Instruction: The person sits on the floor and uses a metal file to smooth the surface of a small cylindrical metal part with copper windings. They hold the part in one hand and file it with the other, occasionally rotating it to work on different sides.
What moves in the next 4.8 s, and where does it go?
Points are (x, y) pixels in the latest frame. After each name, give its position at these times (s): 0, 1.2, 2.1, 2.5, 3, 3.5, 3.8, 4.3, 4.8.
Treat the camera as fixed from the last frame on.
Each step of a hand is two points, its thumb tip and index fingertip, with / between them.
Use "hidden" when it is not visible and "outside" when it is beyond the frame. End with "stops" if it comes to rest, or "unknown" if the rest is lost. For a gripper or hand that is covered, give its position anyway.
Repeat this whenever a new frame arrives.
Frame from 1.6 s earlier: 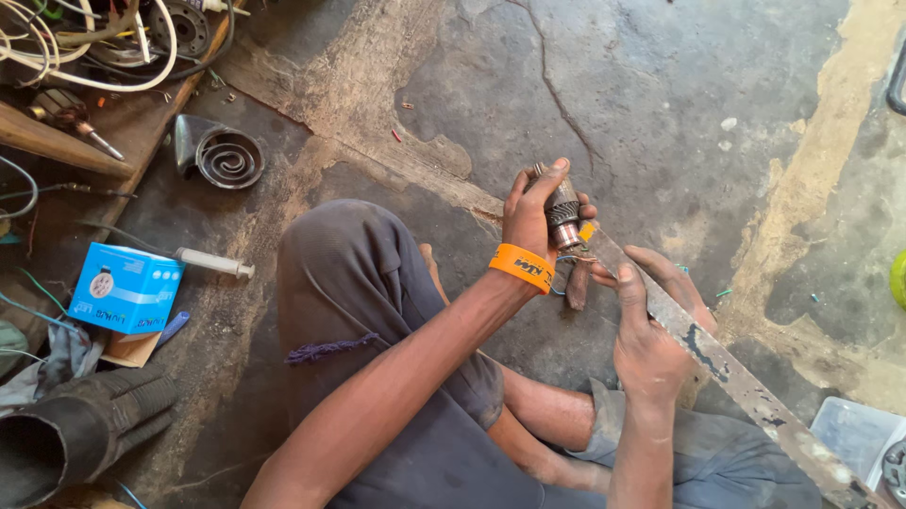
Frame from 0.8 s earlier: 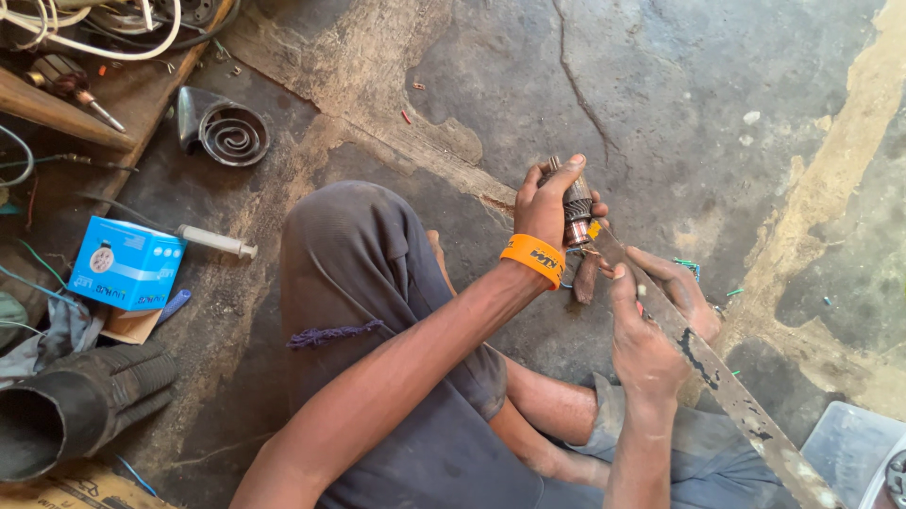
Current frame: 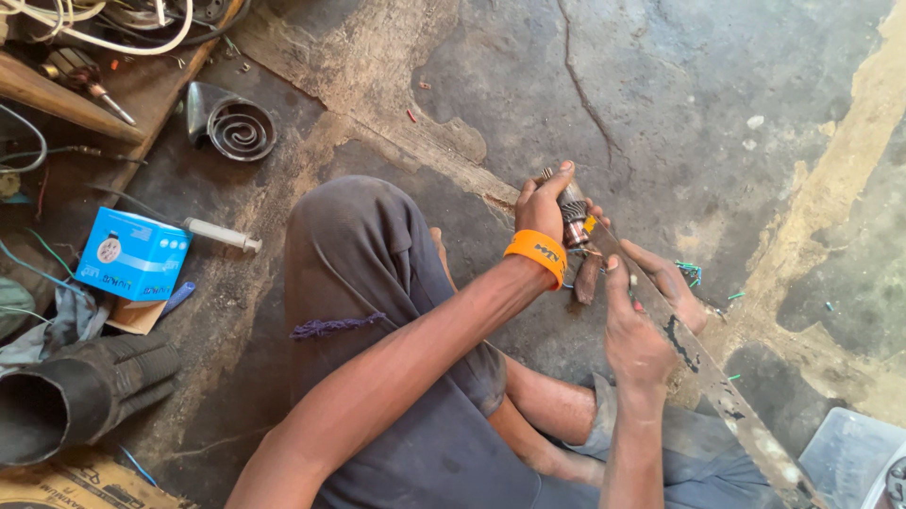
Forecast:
small motor armature with copper end: (571, 209) (564, 188) (582, 200) (582, 199) (582, 199) (580, 199) stops
long flat metal blade with yellow tip: (719, 393) (791, 389) (735, 397) (715, 393) (736, 395) (727, 396) (717, 398) (724, 393) (714, 391)
left hand: (566, 163)/(558, 179) (565, 148)/(560, 160) (584, 158)/(580, 167) (585, 157)/(580, 167) (587, 159)/(578, 170) (586, 158)/(576, 169) (587, 160)/(577, 169) (588, 163)/(579, 173) (582, 166)/(575, 173)
right hand: (615, 262)/(628, 249) (627, 319)/(632, 298) (623, 293)/(653, 256) (624, 287)/(640, 260) (624, 282)/(641, 261) (623, 282)/(638, 261) (621, 273)/(631, 259) stops

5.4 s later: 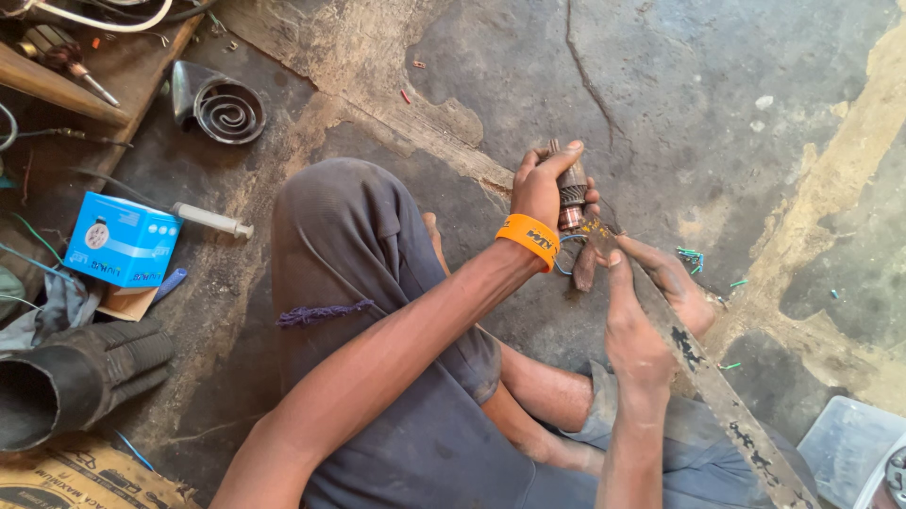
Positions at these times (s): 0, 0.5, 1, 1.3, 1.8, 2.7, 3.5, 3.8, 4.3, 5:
small motor armature with copper end: (571, 185) (570, 185) (572, 189) (575, 193) (572, 165) (586, 183) (587, 184) (576, 183) (586, 187) (584, 184)
long flat metal blade with yellow tip: (706, 379) (704, 377) (703, 371) (721, 370) (760, 387) (730, 390) (712, 389) (728, 388) (707, 394) (705, 389)
left hand: (577, 145)/(566, 154) (577, 148)/(565, 158) (582, 148)/(569, 158) (586, 153)/(574, 162) (571, 119)/(567, 130) (592, 140)/(587, 152) (594, 139)/(586, 152) (579, 139)/(570, 149) (591, 142)/(585, 153) (591, 140)/(583, 150)
right hand: (617, 257)/(626, 242) (616, 255)/(625, 241) (619, 250)/(627, 238) (625, 249)/(632, 238) (660, 258)/(668, 250) (634, 265)/(646, 250) (626, 260)/(638, 248) stops

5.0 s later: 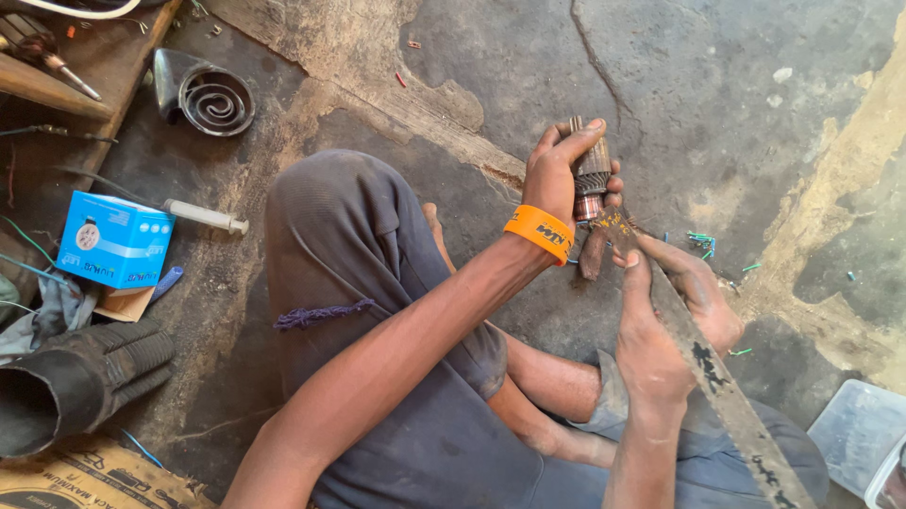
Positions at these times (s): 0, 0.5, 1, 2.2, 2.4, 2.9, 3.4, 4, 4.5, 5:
small motor armature with copper end: (590, 170) (575, 168) (585, 169) (564, 177) (567, 174) (575, 171) stops
long flat metal blade with yellow tip: (718, 385) (705, 380) (738, 378) (701, 375) (721, 373) (739, 375) (730, 371) (724, 371) (707, 366) (706, 369)
left hand: (597, 123)/(589, 133) (581, 121)/(570, 133) (596, 123)/(584, 136) (567, 131)/(557, 146) (572, 126)/(563, 139) (582, 124)/(571, 137) (582, 131)/(572, 145) (579, 135)/(572, 147) (585, 135)/(572, 147) (586, 137)/(573, 145)
right hand: (633, 253)/(645, 239) (625, 250)/(635, 235) (639, 251)/(648, 239) (620, 246)/(627, 230) (623, 242)/(633, 228) (636, 246)/(645, 232) (623, 249)/(631, 236) (618, 249)/(628, 232) (619, 240)/(627, 227) (619, 241)/(626, 229)

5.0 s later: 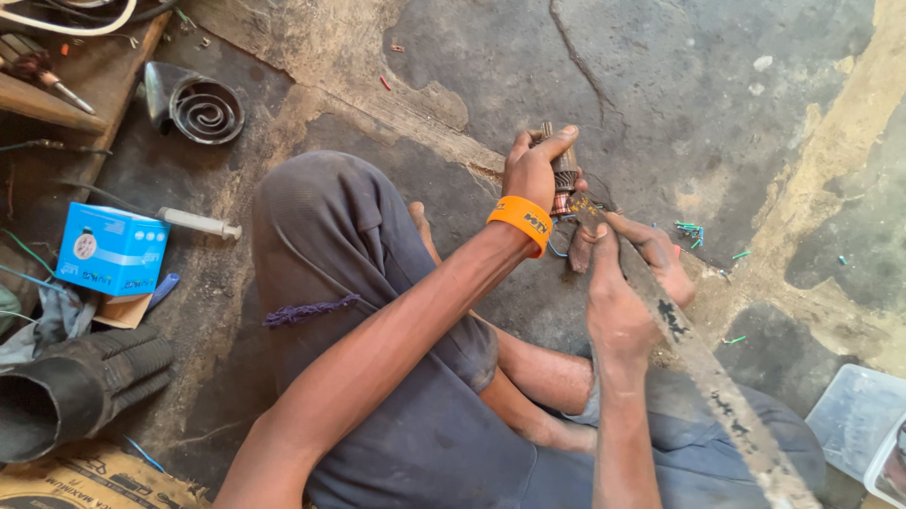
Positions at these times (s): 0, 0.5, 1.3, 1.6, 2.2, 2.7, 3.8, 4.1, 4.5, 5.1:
small motor armature with copper end: (562, 171) (556, 165) (551, 164) (549, 175) (547, 175) (549, 179) (569, 169) (558, 164) (551, 170) (544, 162)
long flat metal blade with yellow tip: (694, 353) (711, 347) (691, 353) (687, 345) (697, 350) (705, 346) (724, 365) (659, 361) (681, 354) (690, 353)
left hand: (570, 131)/(558, 140) (561, 121)/(550, 137) (554, 119)/(547, 135) (554, 130)/(544, 142) (546, 129)/(554, 143) (551, 132)/(550, 154) (577, 124)/(571, 138) (560, 122)/(557, 133) (551, 126)/(548, 138) (539, 114)/(545, 136)
right hand: (604, 230)/(610, 219) (603, 235)/(607, 223) (598, 233)/(604, 222) (591, 224)/(596, 216) (599, 236)/(603, 223) (599, 224)/(604, 215) (615, 242)/(625, 231) (591, 235)/(600, 222) (598, 238)/(603, 224) (589, 236)/(589, 222)

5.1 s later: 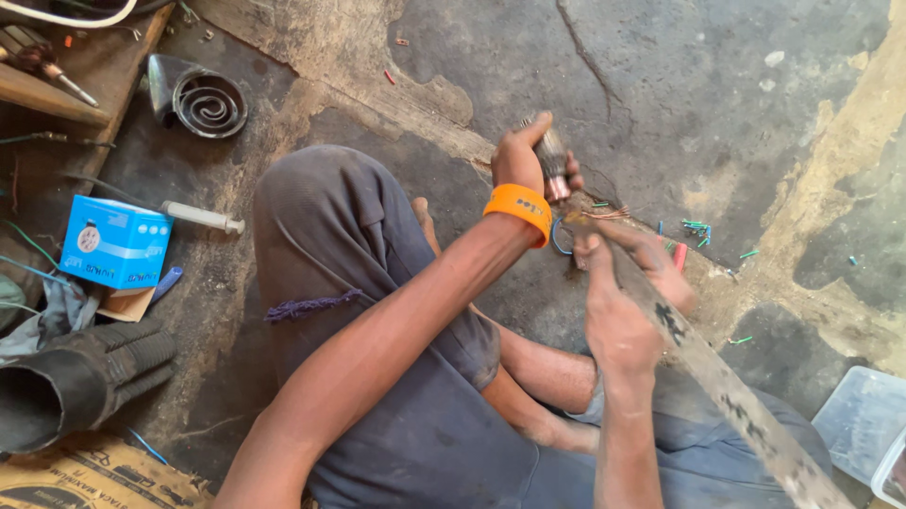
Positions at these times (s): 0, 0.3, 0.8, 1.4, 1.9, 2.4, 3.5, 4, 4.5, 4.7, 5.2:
small motor armature with copper end: (549, 158) (561, 155) (582, 166) (568, 170) (566, 144) (692, 351) (540, 233) (493, 195) (522, 224) (518, 215) (543, 212)
long flat metal blade with yellow tip: (695, 353) (720, 364) (725, 368) (682, 357) (722, 358) (756, 339) (582, 259) (582, 215) (593, 248) (650, 274) (660, 384)
left hand: (545, 110)/(550, 133) (564, 106)/(562, 121) (591, 117)/(585, 134) (568, 123)/(567, 134) (567, 90)/(565, 101) (732, 310)/(712, 308) (554, 194)/(544, 194) (517, 167)/(514, 175) (542, 186)/(534, 194) (525, 174)/(531, 187) (539, 166)/(558, 189)
right hand: (594, 234)/(594, 219) (604, 248)/(610, 231) (626, 246)/(640, 231) (607, 235)/(615, 222) (585, 255)/(588, 238) (609, 251)/(608, 243) (533, 265)/(531, 247) (516, 249)/(554, 228) (575, 272)/(573, 266) (607, 273)/(597, 287) (607, 284)/(606, 264)

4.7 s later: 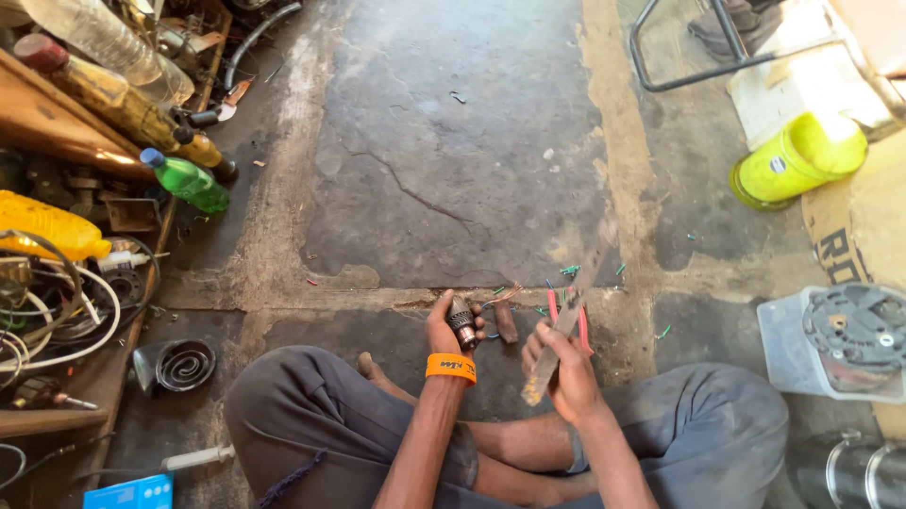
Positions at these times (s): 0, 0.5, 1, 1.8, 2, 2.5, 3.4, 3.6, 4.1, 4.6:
small motor armature with copper end: (462, 322) (476, 310) stops
long flat metal blade with yellow tip: (571, 311) (625, 389) (612, 398) (615, 401) (612, 401) (604, 423) (587, 416) stops
left hand: (448, 291)/(460, 298) (453, 280)/(478, 288) (458, 278)/(467, 283) (460, 277)/(474, 282) (459, 277)/(479, 281) (460, 277)/(475, 278) (455, 281)/(465, 282) (457, 284)/(468, 286) (461, 286)/(482, 292) (454, 287)/(468, 291)
right hand: (541, 328)/(542, 343) (539, 335)/(533, 322) (524, 345)/(517, 323) (527, 349)/(522, 324) (525, 350)/(520, 324) (518, 357)/(512, 333) (513, 345)/(509, 327) stops

